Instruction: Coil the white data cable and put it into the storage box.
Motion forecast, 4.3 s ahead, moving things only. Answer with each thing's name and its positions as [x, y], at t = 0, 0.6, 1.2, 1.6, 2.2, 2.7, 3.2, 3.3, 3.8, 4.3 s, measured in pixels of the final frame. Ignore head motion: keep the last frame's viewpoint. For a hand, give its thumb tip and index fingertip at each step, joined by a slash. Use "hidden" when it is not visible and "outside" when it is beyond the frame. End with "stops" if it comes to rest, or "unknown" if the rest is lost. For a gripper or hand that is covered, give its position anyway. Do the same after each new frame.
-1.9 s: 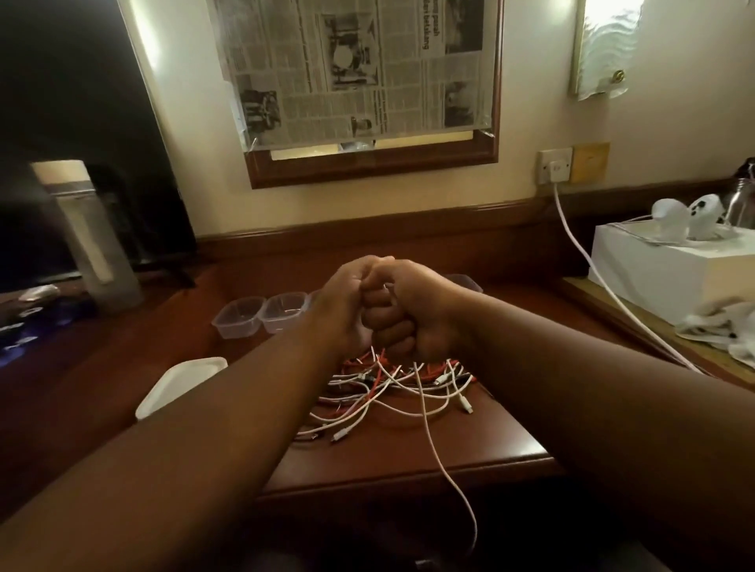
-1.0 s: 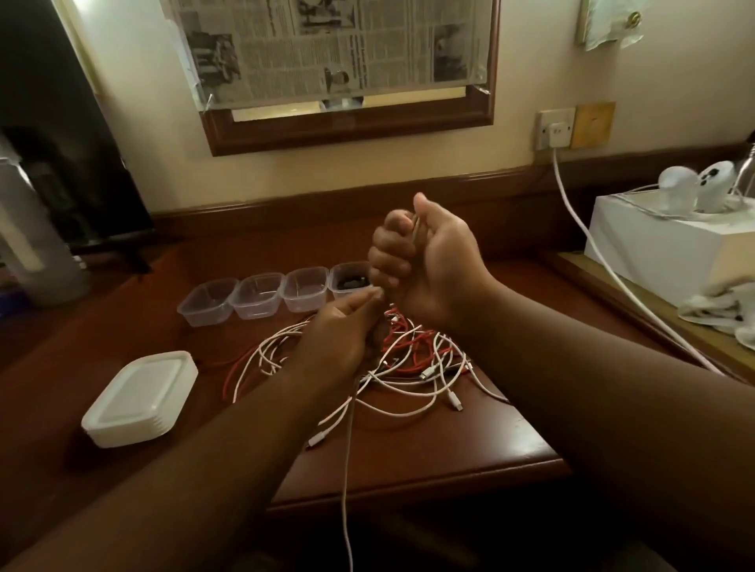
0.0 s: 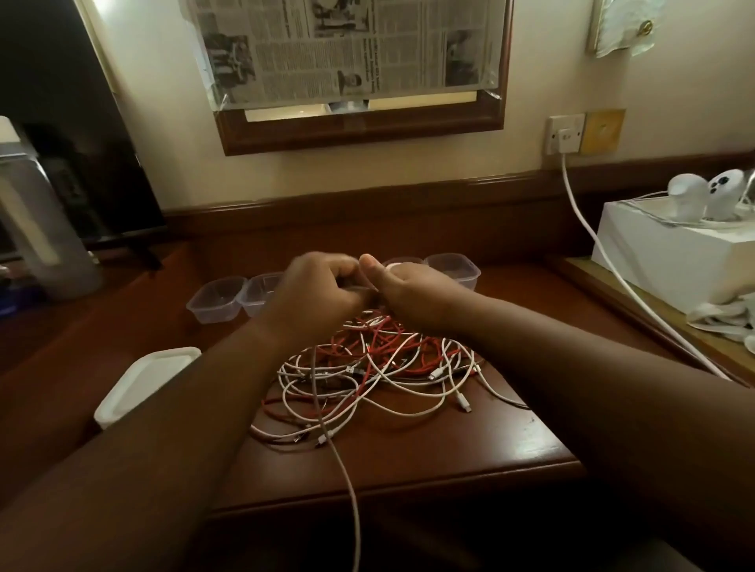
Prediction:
off-white data cable: [372, 287] [409, 239] [413, 230] [392, 254] [384, 304] [406, 221] [390, 295] [396, 295] [394, 291] [378, 296]
left hand: [378, 292]/[375, 293] [395, 297]/[407, 307] [402, 300]/[420, 309] [379, 260]/[395, 281] [390, 298]/[386, 307] [394, 266]/[415, 264] [394, 296]/[382, 261] [394, 285]/[397, 270] [388, 263]/[394, 278] [380, 244]/[390, 270]
right hand: [359, 257]/[373, 301] [397, 179]/[382, 235] [387, 200]/[391, 268] [436, 179]/[416, 237] [368, 266]/[392, 321] [412, 163]/[378, 191] [365, 242]/[385, 323] [363, 237]/[391, 323] [360, 225]/[385, 296] [379, 253]/[372, 271]

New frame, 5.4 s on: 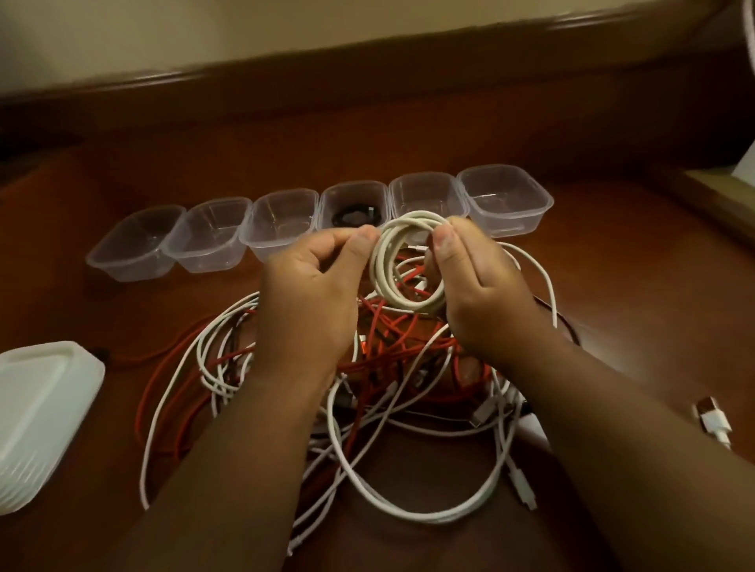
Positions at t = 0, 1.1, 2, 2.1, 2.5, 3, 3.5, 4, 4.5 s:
off-white data cable: [410, 259] [402, 282] [406, 282] [409, 282] [435, 257] [436, 247] [418, 250] [409, 257] [399, 259]
left hand: [364, 223]/[387, 233] [400, 275]/[399, 249] [389, 300]/[395, 256] [384, 299]/[393, 258] [366, 270]/[383, 265] [358, 259]/[383, 257] [385, 269]/[401, 257] [387, 268]/[399, 249] [370, 254]/[370, 227]
right hand: [433, 224]/[426, 266] [408, 264]/[413, 274] [410, 268]/[419, 273] [416, 262]/[425, 269] [447, 227]/[442, 254] [457, 223]/[452, 252] [436, 231]/[413, 251] [420, 247]/[407, 257] [404, 263]/[385, 265]

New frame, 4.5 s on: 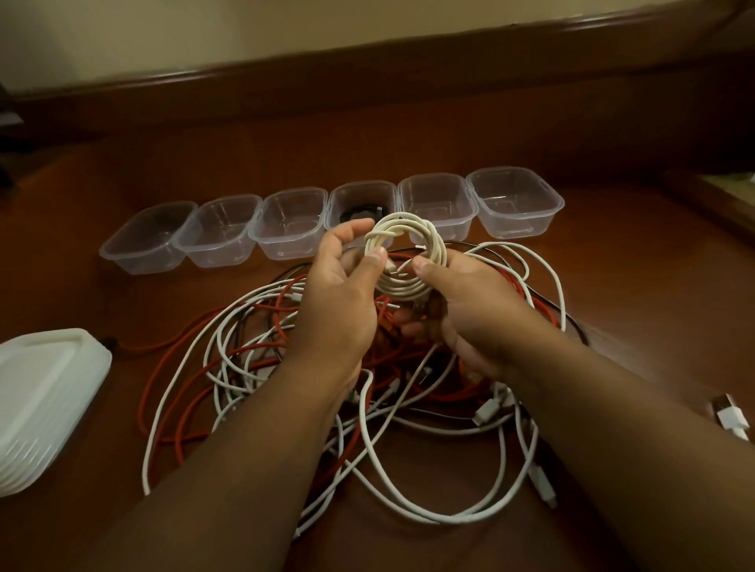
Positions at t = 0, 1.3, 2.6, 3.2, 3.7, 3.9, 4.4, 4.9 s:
off-white data cable: [405, 255] [426, 263] [398, 284] [392, 360] [340, 295] [327, 236] [272, 194] [295, 196]
left hand: [376, 249]/[377, 221] [394, 253]/[406, 253] [391, 251]/[418, 276] [335, 308]/[352, 296] [340, 254]/[386, 299] [309, 203]/[343, 257] [256, 186]/[260, 203] [279, 187]/[276, 187]
right hand: [411, 258]/[391, 260] [401, 277]/[390, 282] [398, 260]/[385, 266] [393, 264]/[375, 269] [376, 194]/[339, 131] [342, 158]/[325, 123] [278, 181]/[276, 175] [299, 178]/[297, 178]

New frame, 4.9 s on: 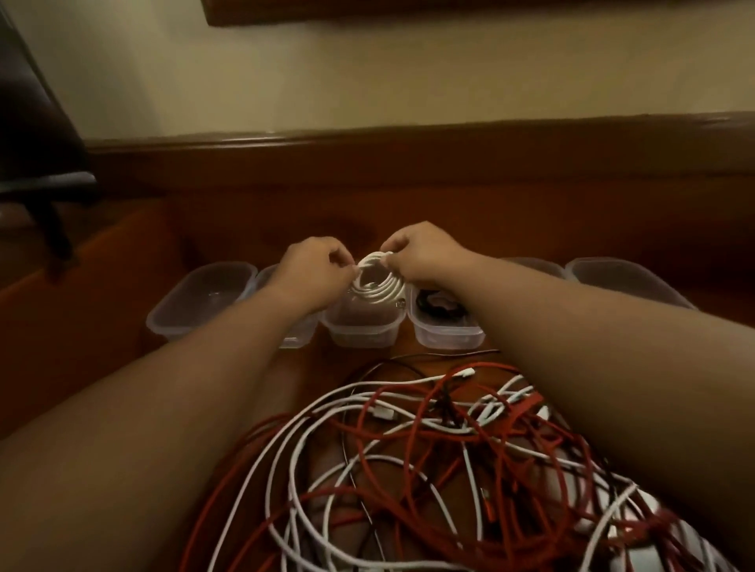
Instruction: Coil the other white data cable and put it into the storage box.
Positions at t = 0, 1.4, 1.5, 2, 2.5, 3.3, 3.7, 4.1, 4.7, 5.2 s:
off-white data cable: [377, 278] [370, 331] stops
left hand: [358, 264]/[354, 265] outside outside outside [610, 510]/[585, 569] outside outside unknown
right hand: [383, 257]/[379, 256] outside outside unknown

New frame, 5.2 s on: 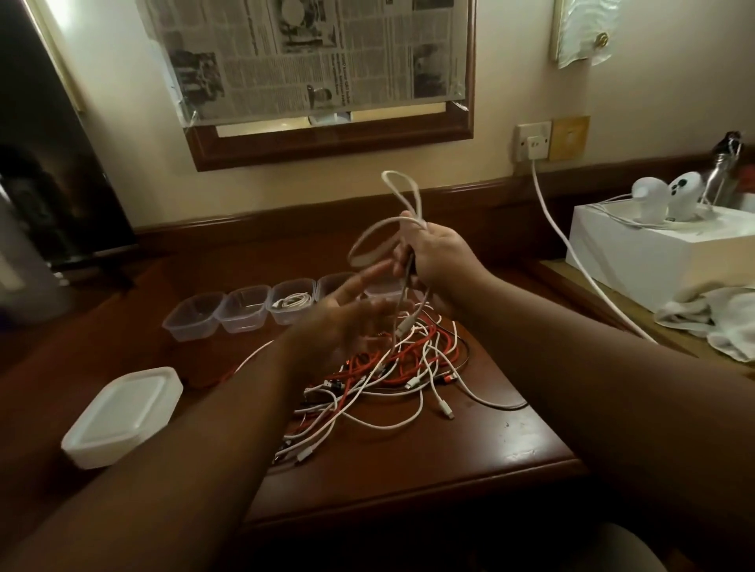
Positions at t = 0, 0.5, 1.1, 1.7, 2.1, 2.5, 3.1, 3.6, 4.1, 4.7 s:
white data cable: [399, 230] [353, 377] [365, 309] [363, 360] [363, 343] [360, 310] [336, 344] [335, 315] [355, 297] [360, 235]
left hand: [388, 301]/[398, 271] [312, 328]/[327, 343] [316, 268]/[315, 291] [358, 294]/[383, 308] [351, 346]/[366, 346] [365, 331]/[377, 337] [333, 330]/[334, 332] [328, 314]/[333, 325] [338, 332]/[344, 330] [349, 314]/[369, 313]
right hand: [404, 213]/[397, 243] [395, 388]/[373, 378] [354, 284]/[379, 315] [340, 251]/[344, 277] [364, 316]/[384, 345] [368, 228]/[357, 274] [328, 330]/[362, 385] [344, 253]/[324, 322] [316, 294]/[351, 339] [361, 177]/[334, 241]

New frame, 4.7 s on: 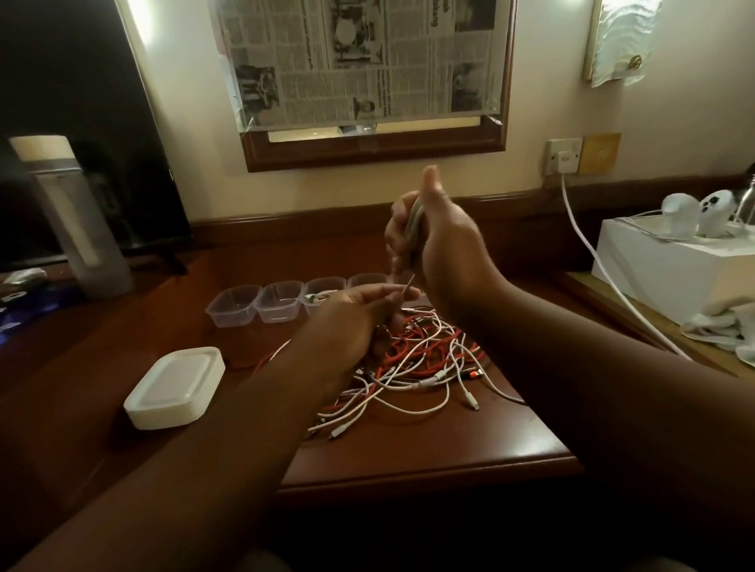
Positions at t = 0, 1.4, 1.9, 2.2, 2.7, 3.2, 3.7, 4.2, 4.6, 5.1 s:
white data cable: [414, 224] [402, 305] [405, 317] [412, 312] [419, 305] [412, 312] [412, 305] [419, 303] [420, 299] [413, 303]
left hand: [397, 295]/[415, 295] [409, 272]/[399, 305] [405, 294]/[414, 300] [401, 299]/[403, 295] [409, 297]/[412, 288] [405, 299]/[410, 291] [404, 309]/[401, 311] [401, 299]/[405, 302] [408, 290]/[412, 294] [404, 302]/[407, 292]
right hand: [419, 173]/[394, 227] [405, 265]/[386, 289] [405, 297]/[406, 310] [416, 295]/[419, 310] [422, 288]/[423, 301] [414, 296]/[418, 307] [414, 292]/[420, 300] [429, 285]/[425, 301] [431, 283]/[423, 295] [422, 291]/[422, 304]

